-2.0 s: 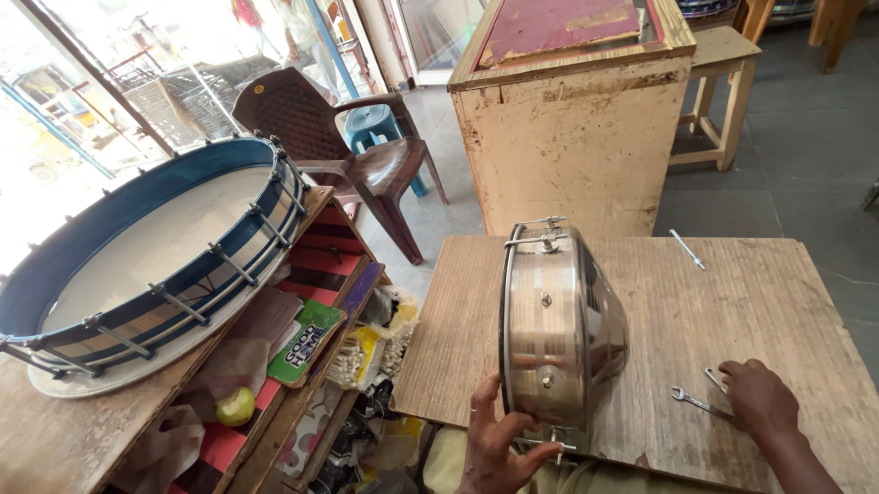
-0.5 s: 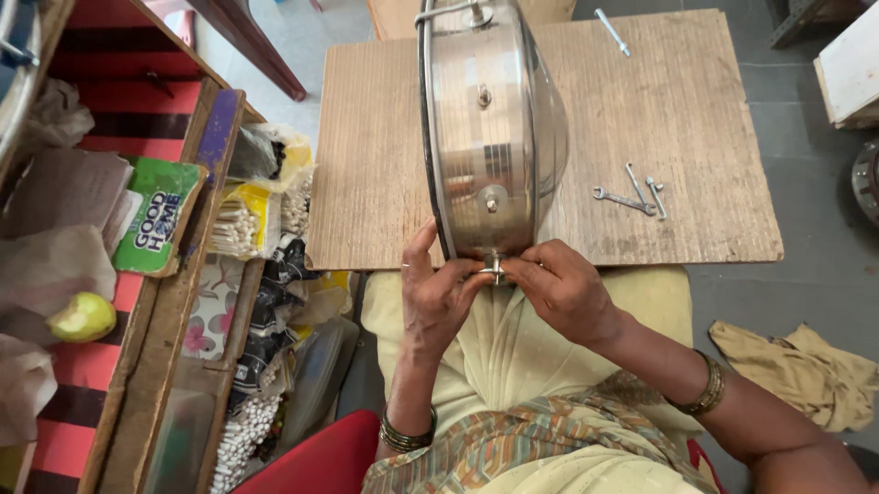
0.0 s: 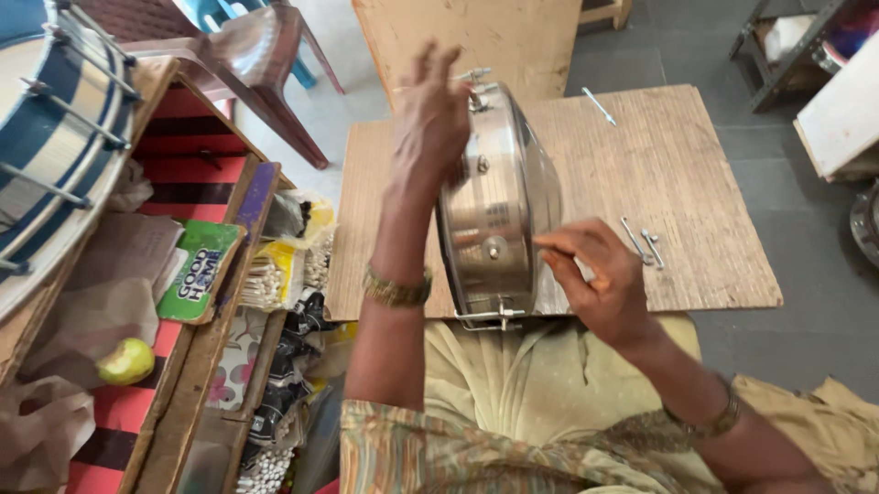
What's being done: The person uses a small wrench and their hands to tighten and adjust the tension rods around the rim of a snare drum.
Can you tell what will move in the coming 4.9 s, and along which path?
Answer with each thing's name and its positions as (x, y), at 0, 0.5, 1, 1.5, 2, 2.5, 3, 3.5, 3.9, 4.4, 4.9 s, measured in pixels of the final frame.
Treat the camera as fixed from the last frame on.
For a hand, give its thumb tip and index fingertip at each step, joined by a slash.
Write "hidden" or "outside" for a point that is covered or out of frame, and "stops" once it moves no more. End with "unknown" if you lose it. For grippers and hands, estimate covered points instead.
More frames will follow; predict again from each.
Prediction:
steel snare drum: (497, 206) (502, 245) (499, 222) (494, 221) (515, 205) (514, 213) stops
small open-ended wrench: (624, 254) (624, 254) (624, 254) (624, 254) (623, 247) (603, 253) (613, 253) (625, 254) (620, 191) (558, 130) (551, 156)
left hand: (463, 92)/(456, 69) (471, 181)/(458, 164) (486, 229)/(486, 212) (507, 178)/(470, 131) (499, 168)/(502, 146) (508, 160)/(509, 131) (522, 164)/(522, 132) (508, 165)/(516, 145) (509, 148)/(505, 124) (511, 150)/(505, 124) (516, 149)/(510, 120)
right hand: (555, 253)/(552, 234) (544, 306)/(513, 317) (544, 244)/(517, 254) (568, 251)/(550, 254) (619, 253)/(621, 248) (596, 253)/(604, 245) (597, 266)/(606, 266) (622, 217)/(638, 227) (623, 136)/(616, 114) (548, 120)/(548, 109) (534, 124)/(533, 115)

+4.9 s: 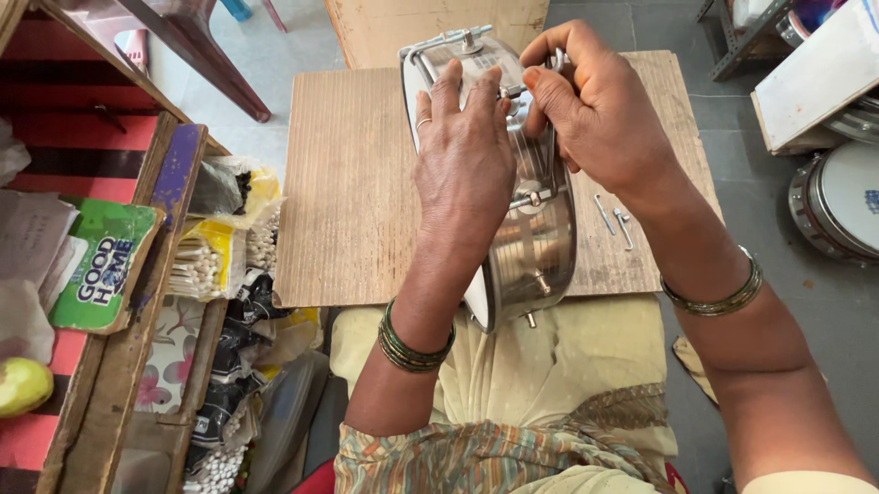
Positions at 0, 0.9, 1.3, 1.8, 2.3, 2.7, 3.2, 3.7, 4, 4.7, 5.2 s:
steel snare drum: (501, 185) (507, 187) (504, 188) (504, 189) (510, 194) (515, 192) (518, 190) (515, 182) (521, 190) stops
small open-ended wrench: (556, 117) (560, 203) (550, 196) (546, 204) (603, 83) (555, 121) (562, 116) (637, 169) (568, 121) (615, 230) (559, 130)
left hand: (503, 106)/(495, 69) (518, 79)/(510, 49) (514, 69)/(505, 50) (509, 71)/(502, 51) (521, 92)/(515, 65) (520, 90)/(514, 64) (521, 86)/(516, 62) (521, 75)/(514, 53) (524, 89)/(518, 61) (528, 90)/(521, 67) (522, 94)/(520, 65)
right hand: (529, 75)/(526, 64) (550, 233)/(572, 228) (530, 252)/(542, 246) (527, 262)/(538, 257) (591, 73)/(584, 60) (552, 50)/(546, 57) (547, 68)/(548, 76) (649, 174)/(651, 171) (564, 61)/(552, 65) (611, 222)/(625, 216) (543, 81)/(537, 76)

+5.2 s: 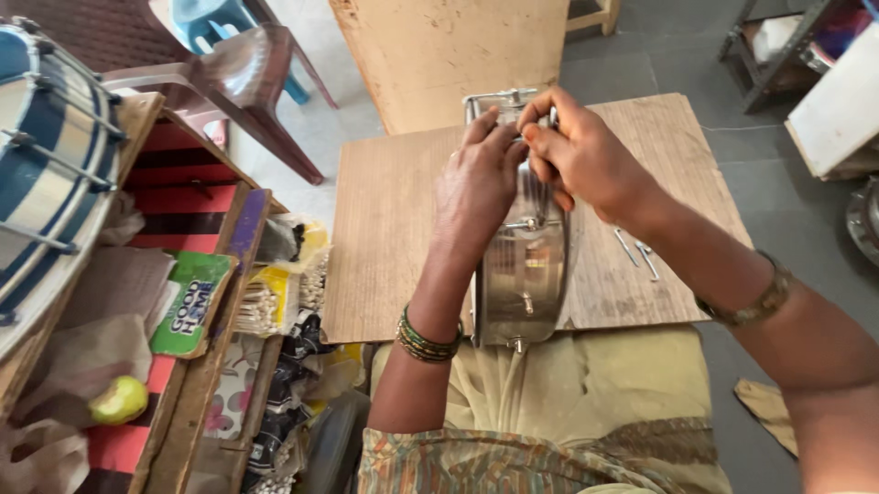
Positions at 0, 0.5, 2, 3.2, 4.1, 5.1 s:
small open-ended wrench: (547, 172) (581, 224) (545, 250) (605, 170) (647, 217) hidden
hooked metal tension rod: (526, 225) (526, 225) (526, 225) (526, 225) (526, 225) (510, 209)
left hand: (518, 144)/(516, 123) (506, 134)/(502, 119) (523, 139)/(522, 122) (524, 140)/(520, 121) (519, 134)/(514, 117) (509, 127)/(503, 110)
right hand: (529, 134)/(525, 130) (576, 234)/(579, 234) (530, 274)/(533, 275) (600, 161)/(593, 146) (628, 220)/(634, 213) (543, 213)/(525, 186)

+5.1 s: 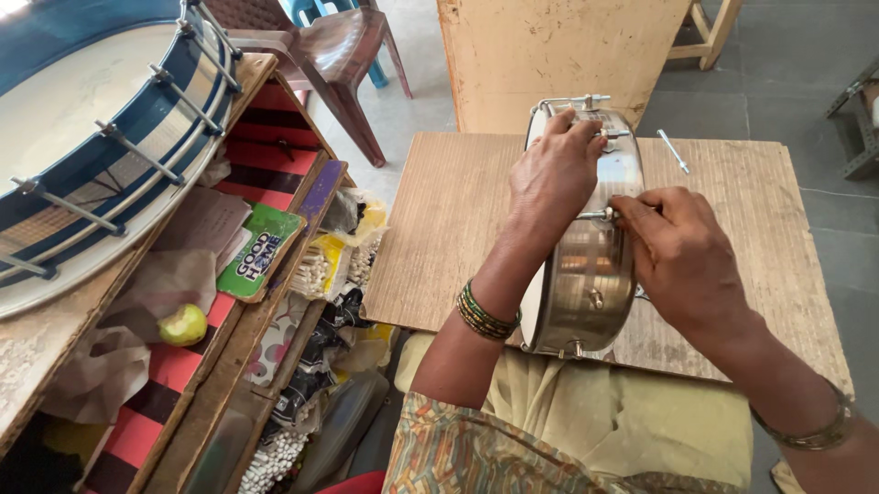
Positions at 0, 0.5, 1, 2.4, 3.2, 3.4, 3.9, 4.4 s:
right hand: (625, 227)/(612, 198) (628, 244)/(618, 202) (620, 251)/(627, 204) (614, 236)/(624, 187) (603, 241)/(631, 181) (595, 266)/(623, 208) (615, 260)/(627, 214) (607, 259)/(622, 208)

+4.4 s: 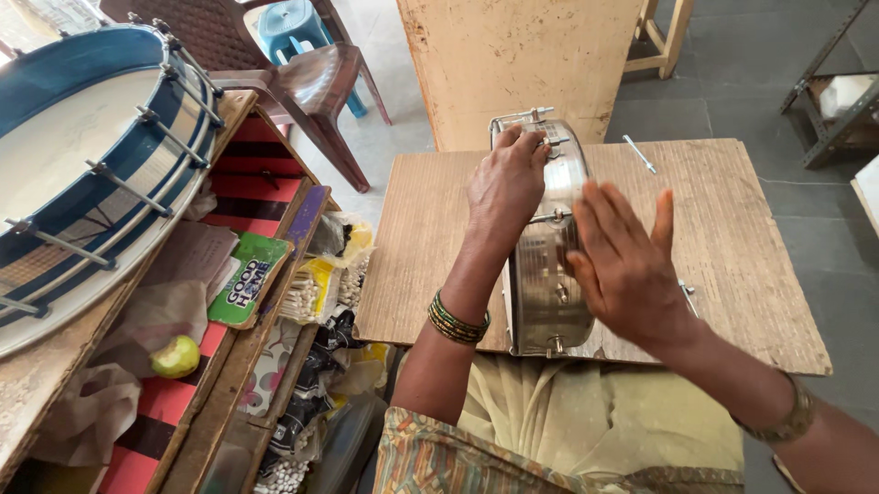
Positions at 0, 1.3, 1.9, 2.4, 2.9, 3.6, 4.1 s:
hooked metal tension rod: (549, 218) (567, 214) (563, 217) (564, 216) (567, 216) (567, 209) (607, 196)
left hand: (546, 146)/(541, 136) (561, 142)/(558, 132) (562, 144)/(560, 133) (564, 145)/(561, 135) (566, 144)/(563, 135) (549, 150)/(550, 146) (562, 186)/(543, 166)
right hand: (573, 253)/(580, 204) (596, 224)/(595, 203) (591, 226)/(588, 203) (591, 223)/(592, 207) (598, 223)/(596, 207) (600, 222)/(600, 212) (613, 196)/(613, 202)

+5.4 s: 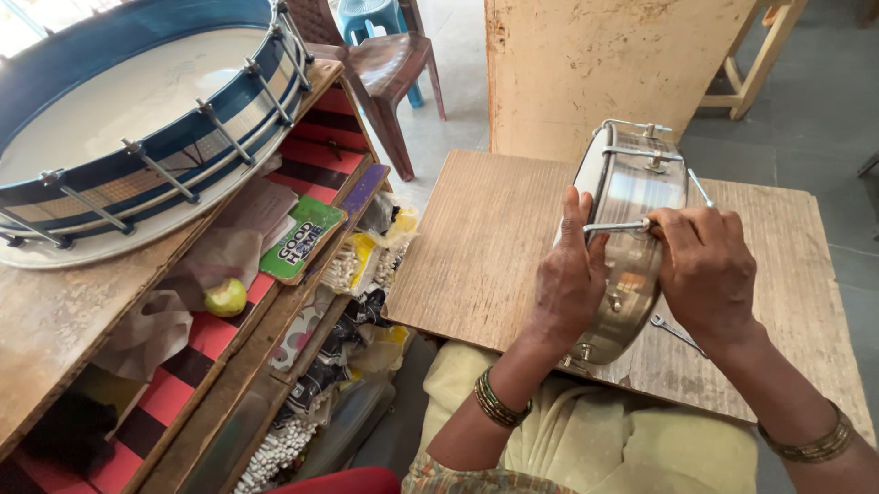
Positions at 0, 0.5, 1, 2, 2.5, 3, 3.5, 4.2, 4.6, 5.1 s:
steel snare drum: (622, 247) (604, 246) (623, 243) (625, 245) (610, 225) (624, 226) (626, 246) (614, 236) (608, 240) (610, 244)
small open-ended wrench: (680, 336) (680, 336) (680, 336) (680, 336) (680, 336) (674, 315) hidden hidden hidden (729, 341)
hooked metal tension rod: (617, 226) (641, 216) (678, 221) (705, 284) (716, 310) stops
left hand: (602, 237)/(563, 186) (585, 228)/(570, 196) (594, 229)/(585, 187) (587, 230)/(579, 192) (571, 225)/(564, 189) (585, 224)/(576, 185) (588, 244)/(565, 197) (624, 209)/(635, 173) (651, 147)/(621, 116) (622, 142)/(613, 129)
right hand: (660, 233)/(655, 215) (671, 227)/(672, 219) (715, 233)/(712, 226) (690, 286)/(687, 278) (716, 292)/(715, 286) (679, 316)/(677, 314) (660, 318)/(654, 315) (651, 321)/(654, 315) (658, 325)/(661, 323) (726, 300)/(726, 294)

